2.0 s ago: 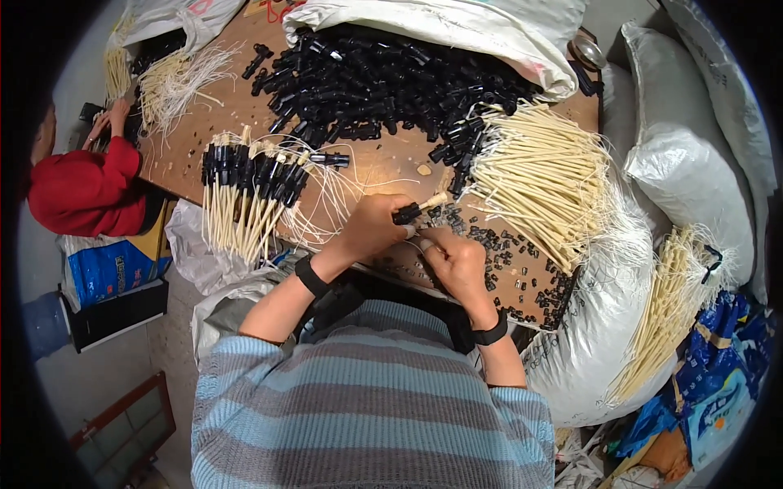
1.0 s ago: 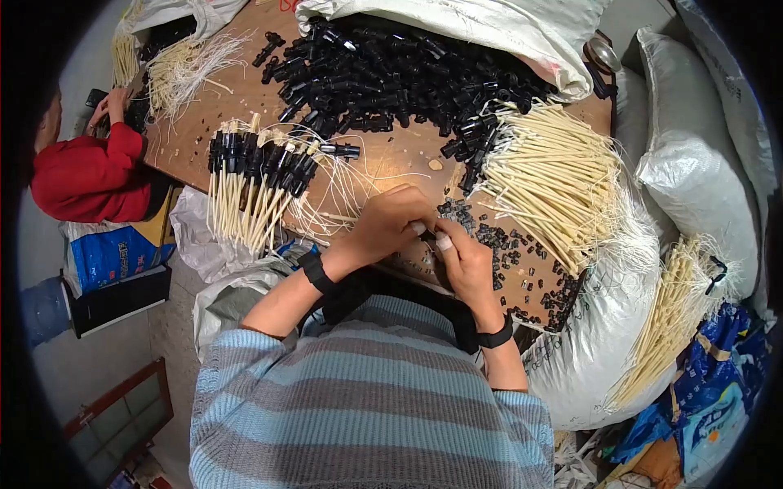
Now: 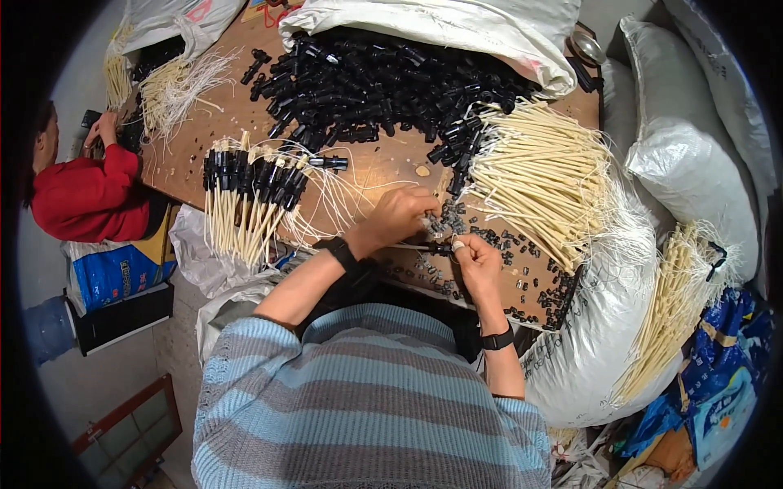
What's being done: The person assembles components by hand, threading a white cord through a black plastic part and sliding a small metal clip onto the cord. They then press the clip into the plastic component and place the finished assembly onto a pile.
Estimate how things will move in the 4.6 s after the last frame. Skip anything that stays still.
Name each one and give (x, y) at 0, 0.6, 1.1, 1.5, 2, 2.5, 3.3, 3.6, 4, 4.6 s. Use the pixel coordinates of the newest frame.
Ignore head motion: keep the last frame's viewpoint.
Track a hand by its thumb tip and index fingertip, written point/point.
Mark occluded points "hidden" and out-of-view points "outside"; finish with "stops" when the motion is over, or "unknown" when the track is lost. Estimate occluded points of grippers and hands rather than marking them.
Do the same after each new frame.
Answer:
black plastic tube fitting: (442, 249) (437, 233) (433, 232) (435, 234) (410, 227) hidden hidden hidden hidden hidden
cream stick with white cord: (405, 247) (367, 216) (361, 225) (357, 231) (325, 232) hidden hidden hidden hidden hidden
black plastic tube fitting: (329, 163) (329, 163) (329, 163) (329, 163) (329, 163) (329, 163) (408, 210) (404, 211) (401, 211) (396, 206)
cream stick with white cord: hidden hidden hidden hidden hidden hidden hidden hidden (442, 225) (419, 200)
left hand: (426, 220)/(438, 213) (421, 237)/(439, 220) (421, 224)/(430, 216) (420, 246)/(440, 228) (390, 233)/(396, 219) (327, 175)/(331, 151) (400, 221)/(423, 203) (399, 223)/(422, 206) (399, 218)/(423, 204) (408, 220)/(412, 210)
right hand: (456, 246)/(451, 243) (449, 231)/(447, 225) (445, 239)/(443, 231) (464, 242)/(455, 227) (423, 232)/(430, 216) (437, 243)/(440, 229) (539, 235)/(539, 226) (531, 227)/(531, 217) (466, 244)/(460, 229) (486, 230)/(487, 235)

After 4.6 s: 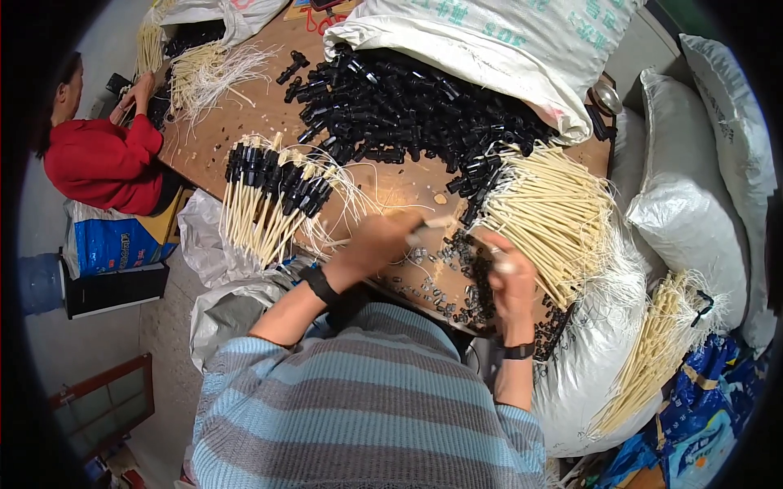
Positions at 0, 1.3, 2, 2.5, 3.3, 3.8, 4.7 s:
black plastic tube fitting: (414, 227) (431, 261) (438, 255) (457, 283) (450, 262) (445, 248) (444, 261)
cream stick with white cord: (433, 224) (366, 237) (366, 234) (414, 271) (391, 239) (380, 222) (379, 232)
left hand: (420, 241)/(425, 233) (416, 257)/(437, 241) (424, 247)/(434, 246) (422, 234)/(436, 232) (445, 259)/(462, 252) (433, 245)/(446, 236) (436, 238)/(440, 237)
right hand: (493, 260)/(492, 264) (443, 260)/(441, 249) (447, 257)/(447, 249) (470, 281)/(466, 277) (452, 258)/(443, 247) (454, 249)/(455, 243) (452, 269)/(451, 259)

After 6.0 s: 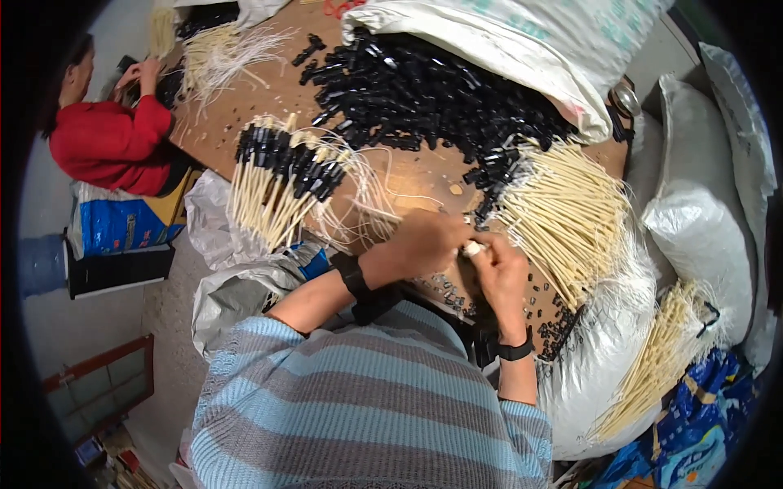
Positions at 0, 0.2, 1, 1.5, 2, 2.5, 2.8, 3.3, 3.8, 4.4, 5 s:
cream stick with white cord: (385, 215) (353, 214) hidden hidden hidden hidden hidden hidden hidden hidden hidden
black plastic tube fitting: hidden hidden hidden (430, 196) (435, 209) (439, 222) (433, 228) (444, 245) (436, 255) (431, 254) (443, 262)
cream stick with white cord: hidden hidden hidden (487, 227) (455, 258) (465, 211) (454, 227) (375, 226) (370, 231) (377, 230) (409, 258)
left hand: (447, 242)/(459, 232) (424, 237)/(436, 230) (455, 184)/(472, 179) (432, 203)/(442, 186) (440, 251)/(462, 249) (435, 237)/(448, 225) (419, 232)/(440, 219) (426, 243)/(447, 236) (428, 245)/(439, 242) (421, 260)/(445, 244) (429, 230)/(440, 220)
right hand: (474, 247)/(477, 235) (448, 244)/(455, 228) (542, 273)/(546, 270) (507, 258)/(509, 248) (463, 257)/(465, 245) (441, 254)/(448, 244) (466, 249)/(464, 244) (454, 253)/(455, 242) (449, 257)/(447, 251) (443, 261)/(443, 253) (455, 261)/(453, 258)

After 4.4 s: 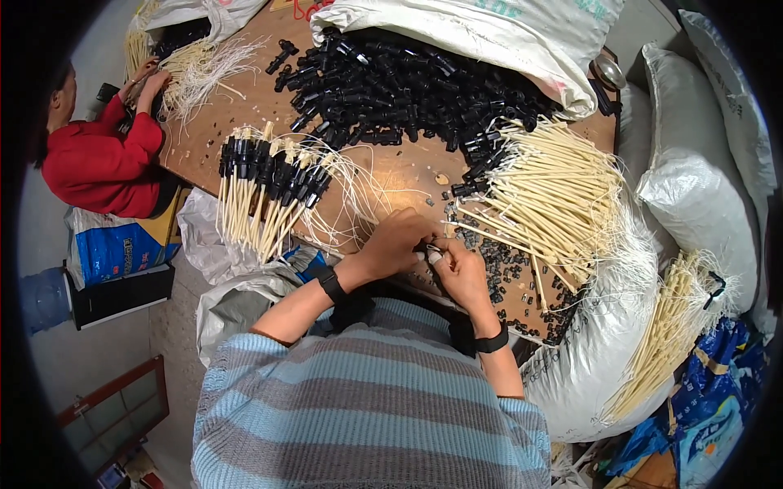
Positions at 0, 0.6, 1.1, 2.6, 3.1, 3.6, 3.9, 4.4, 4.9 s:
black plastic tube fitting: (425, 247) (437, 254) (450, 247) (439, 232) (439, 235) (343, 196) (260, 153) hidden hidden
cream stick with white cord: (367, 227) (402, 253) (411, 240) (371, 224) (346, 226) (363, 187) hidden hidden hidden
left hand: (414, 254)/(437, 236) (419, 223)/(429, 212) (429, 205)/(447, 195) (432, 239)/(452, 224) (421, 248)/(433, 231) (335, 201)/(340, 188) (269, 161)/(260, 135) (448, 192)/(465, 182) (425, 193)/(445, 190)
right hand: (437, 253)/(436, 245) (449, 252)/(447, 250) (463, 246)/(459, 243) (464, 253)/(457, 230) (434, 243)/(443, 237) (394, 210)/(400, 181) (412, 231)/(414, 211) (533, 257)/(534, 247) (516, 250)/(518, 239)

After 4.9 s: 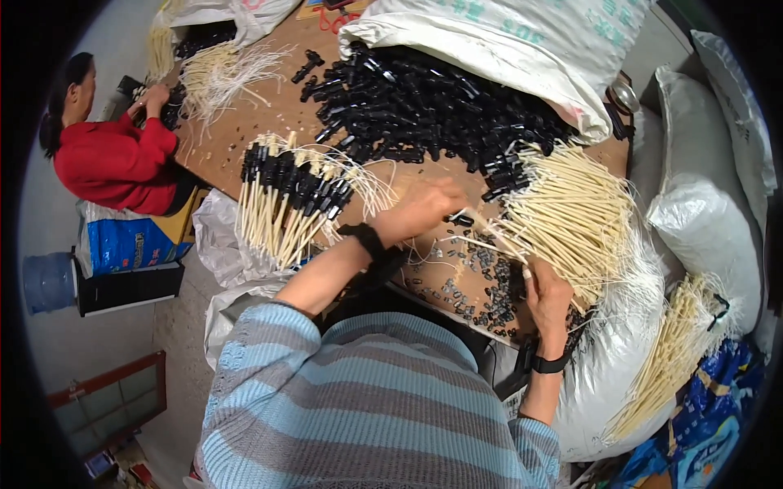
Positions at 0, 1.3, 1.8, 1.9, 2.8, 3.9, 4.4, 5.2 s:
black plastic tube fitting: (460, 219) (437, 214) (445, 227) (447, 229) (452, 242) (453, 266) (470, 278) (467, 267)
cream stick with white cord: (504, 242) (476, 251) (471, 230) (470, 226) (479, 236) (385, 241) (428, 268) (430, 255)
left hand: (445, 212)/(464, 210) (425, 214)/(451, 202) (460, 264)/(473, 262) (441, 240)/(447, 234) (444, 254)/(458, 241) (443, 257)/(456, 252) (438, 229)/(453, 223) (451, 214)/(462, 206)
right hand: (530, 272)/(532, 261) (501, 284)/(500, 273) (488, 272)/(495, 273) (511, 274)/(518, 280) (466, 267)/(466, 259) (463, 267)/(464, 258) (486, 279)/(481, 273) (481, 266)/(474, 261)

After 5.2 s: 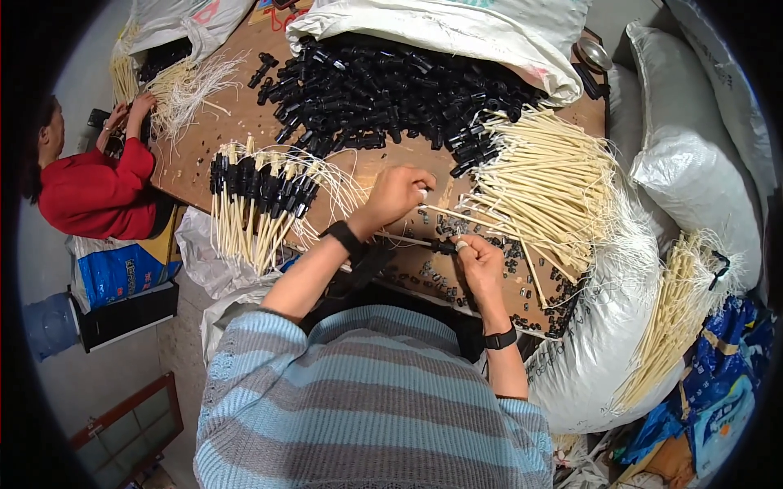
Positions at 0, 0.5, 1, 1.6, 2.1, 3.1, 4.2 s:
black plastic tube fitting: (444, 247) hidden hidden (433, 243) (440, 251) (372, 212) hidden
cream stick with white cord: (405, 240) (372, 242) (372, 226) (366, 224) (362, 235) (291, 234) hidden
left hand: (420, 195)/(430, 185) (442, 245)/(450, 243) (429, 242)/(441, 238) (427, 240)/(437, 233) (430, 246)/(450, 229) (355, 222)/(359, 209) (396, 199)/(409, 181)
right hand: (459, 244)/(451, 240) (449, 247)/(443, 246) (448, 244)/(448, 239) (442, 244)/(443, 235) (465, 241)/(454, 240) (420, 223)/(421, 201) (487, 240)/(494, 231)

